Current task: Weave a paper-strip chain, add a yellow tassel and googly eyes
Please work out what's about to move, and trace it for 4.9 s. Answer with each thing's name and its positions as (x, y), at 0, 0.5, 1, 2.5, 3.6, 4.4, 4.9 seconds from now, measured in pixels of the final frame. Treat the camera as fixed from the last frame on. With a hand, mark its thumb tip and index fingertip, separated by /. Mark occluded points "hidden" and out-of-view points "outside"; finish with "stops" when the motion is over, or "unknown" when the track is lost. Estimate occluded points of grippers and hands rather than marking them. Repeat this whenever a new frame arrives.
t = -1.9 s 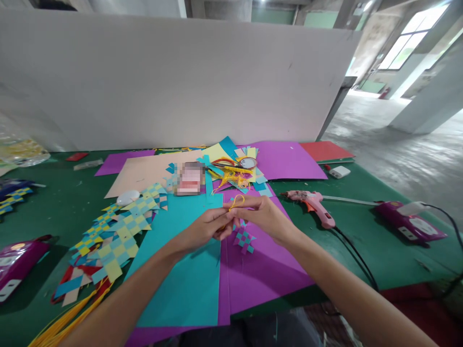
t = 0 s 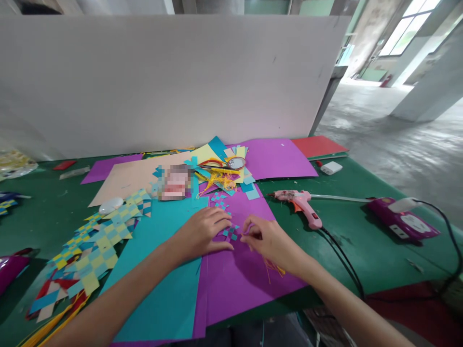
yellow tassel: (272, 263) (271, 263) (266, 256) stops
pink hot glue gun: (301, 203) (301, 203) (300, 202) (277, 208) (260, 218) (264, 218) (260, 216)
left hand: (234, 250)/(233, 228) (228, 236)/(229, 233) (230, 238)/(230, 234) (229, 227)/(230, 228) stops
right hand: (244, 238)/(244, 235) (243, 232)/(242, 225) (300, 208)/(313, 214) (280, 221)/(286, 213) (263, 232)/(268, 222) (272, 232)/(274, 221) (267, 231)/(269, 220)

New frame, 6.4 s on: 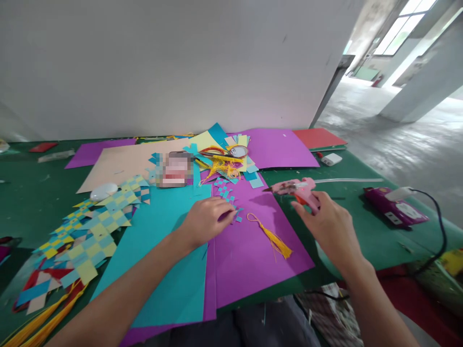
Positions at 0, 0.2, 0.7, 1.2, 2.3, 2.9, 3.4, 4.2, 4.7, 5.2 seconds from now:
yellow tassel: (275, 239) (275, 239) (269, 234) (262, 237) (242, 238) (241, 237) (242, 238) (244, 240) (250, 247) (252, 258)
pink hot glue gun: (301, 190) (309, 190) (310, 194) stops
left hand: (235, 213)/(234, 215) (235, 213)/(234, 214) (236, 214)/(234, 216) (236, 214)/(234, 218) (237, 215)/(234, 217) (236, 220)/(239, 221) stops
right hand: (294, 203)/(306, 197) (305, 195)/(317, 194) (263, 226)/(262, 232) (254, 227)/(256, 236) (246, 236)/(244, 241) (247, 239)/(243, 242) (248, 240)/(244, 245) (249, 242)/(248, 248) (257, 251)/(256, 260) (261, 272)/(260, 282)

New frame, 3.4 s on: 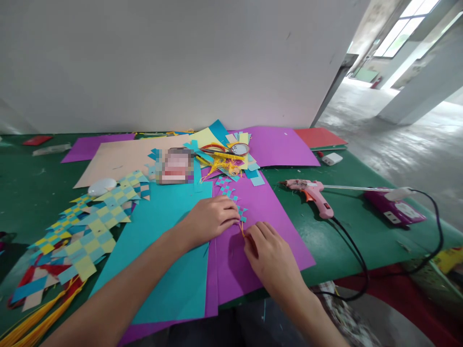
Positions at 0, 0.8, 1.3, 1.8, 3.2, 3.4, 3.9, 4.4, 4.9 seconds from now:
yellow tassel: (244, 235) (245, 237) (252, 244) (253, 256) (244, 245) (245, 246) (249, 257) (243, 245) (231, 230)
purple and teal woven paper chain: (232, 200) (232, 200) (232, 200) (232, 200) (232, 200) (232, 200) (226, 199) (227, 180) (207, 170)
left hand: (239, 220)/(241, 221) (236, 220)/(241, 220) (237, 220)/(241, 220) (237, 221)/(241, 221) (236, 223)/(243, 221) (232, 213)/(238, 212) (221, 200)/(222, 187) (226, 195)/(219, 191) (212, 184)/(205, 188)
right hand: (250, 238)/(246, 242) (250, 240)/(250, 245) (259, 248)/(258, 257) (263, 269)/(263, 279) (248, 253)/(242, 239) (249, 249)/(245, 237) (234, 205)/(236, 202) (225, 190)/(237, 190) (250, 231)/(246, 243)

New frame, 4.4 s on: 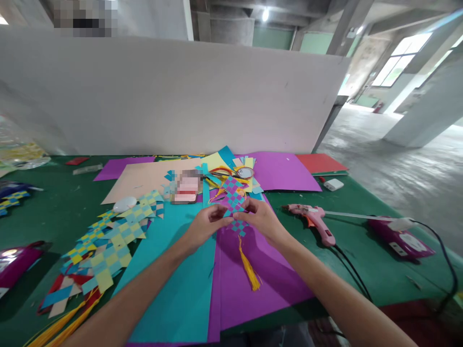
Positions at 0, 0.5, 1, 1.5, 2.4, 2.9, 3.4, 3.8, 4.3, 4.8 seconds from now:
yellow tassel: (248, 267) (238, 251) (236, 250) (237, 250) (238, 254) (232, 242) (216, 223) (232, 261) (215, 240) (215, 243)
purple and teal woven paper chain: (234, 204) (218, 195) (221, 198) (225, 197) (218, 191) (203, 183) (199, 181) (217, 193) (204, 187) (207, 188)
left hand: (233, 217)/(227, 213) (222, 207)/(216, 210) (224, 210)/(219, 210) (228, 216)/(221, 215) (224, 209)/(219, 212) (211, 199)/(207, 200) (207, 196)/(204, 199) (221, 212)/(213, 214) (209, 200)/(204, 199) (212, 202)/(208, 202)
right hand: (233, 213)/(243, 214) (255, 254)/(251, 265) (240, 236)/(237, 227) (230, 229)/(235, 233) (228, 239)/(228, 242) (229, 244)/(232, 255) (257, 298)/(254, 312) (265, 253)/(262, 261) outside (220, 311)/(210, 281)

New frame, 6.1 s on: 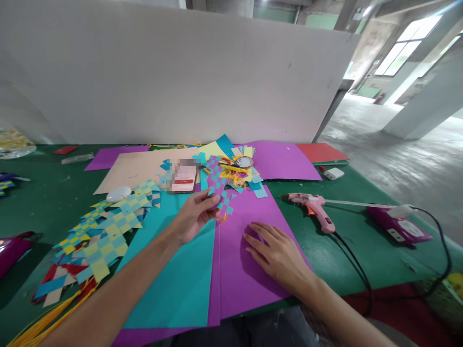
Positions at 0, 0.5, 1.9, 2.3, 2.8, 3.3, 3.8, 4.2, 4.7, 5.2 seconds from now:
yellow tassel: (223, 219) (225, 227) (231, 245) (230, 234) (232, 240) (243, 244) (231, 223) (236, 243) (246, 284) (254, 280)
purple and teal woven paper chain: (217, 185) (222, 188) (224, 191) (225, 190) (229, 195) (214, 181) (227, 188) (248, 198) (251, 193) (240, 218)
left hand: (220, 198)/(215, 202) (223, 205)/(216, 208) (224, 206)/(218, 207) (226, 206)/(219, 208) (230, 211)/(220, 213) (222, 197)/(218, 199) (231, 209)/(220, 212) (241, 227)/(234, 229) (259, 256)/(267, 272) unknown
right hand: (251, 247)/(244, 237) (251, 245)/(244, 236) (252, 245)/(243, 226) (252, 245)/(249, 224) (249, 238)/(245, 219) (240, 252)/(229, 263) (267, 249)/(262, 258) (252, 220)/(251, 225) (254, 212)/(253, 219) (249, 223)/(251, 226)

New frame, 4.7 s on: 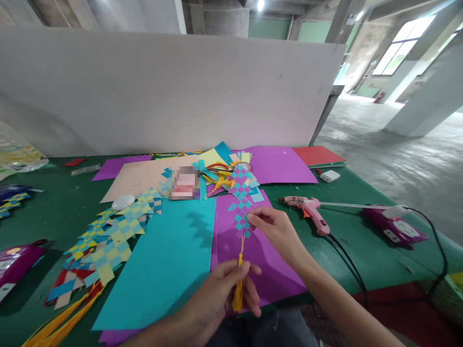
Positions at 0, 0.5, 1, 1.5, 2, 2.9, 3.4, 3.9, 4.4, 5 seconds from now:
yellow tassel: (239, 284) (248, 282) stops
purple and teal woven paper chain: (243, 199) (236, 223) (236, 227) stops
pink hot glue gun: (309, 210) (309, 210) (309, 210) (309, 210) (309, 210) (309, 210) (309, 210) (309, 210) (308, 207) (317, 190)
round dish of googly eyes: (241, 166) (241, 166) (240, 167) (244, 158) (221, 218) (226, 231) (227, 232) (225, 225) (196, 227) (196, 228)
right hand: (247, 216)/(246, 223) (244, 227)/(247, 230) (248, 164)/(251, 163) (253, 157)/(249, 154) (231, 209)/(226, 207) (233, 241)/(223, 236) (236, 238)/(227, 238) (251, 208)/(247, 204) (302, 216)/(312, 217) (310, 200)/(323, 195)

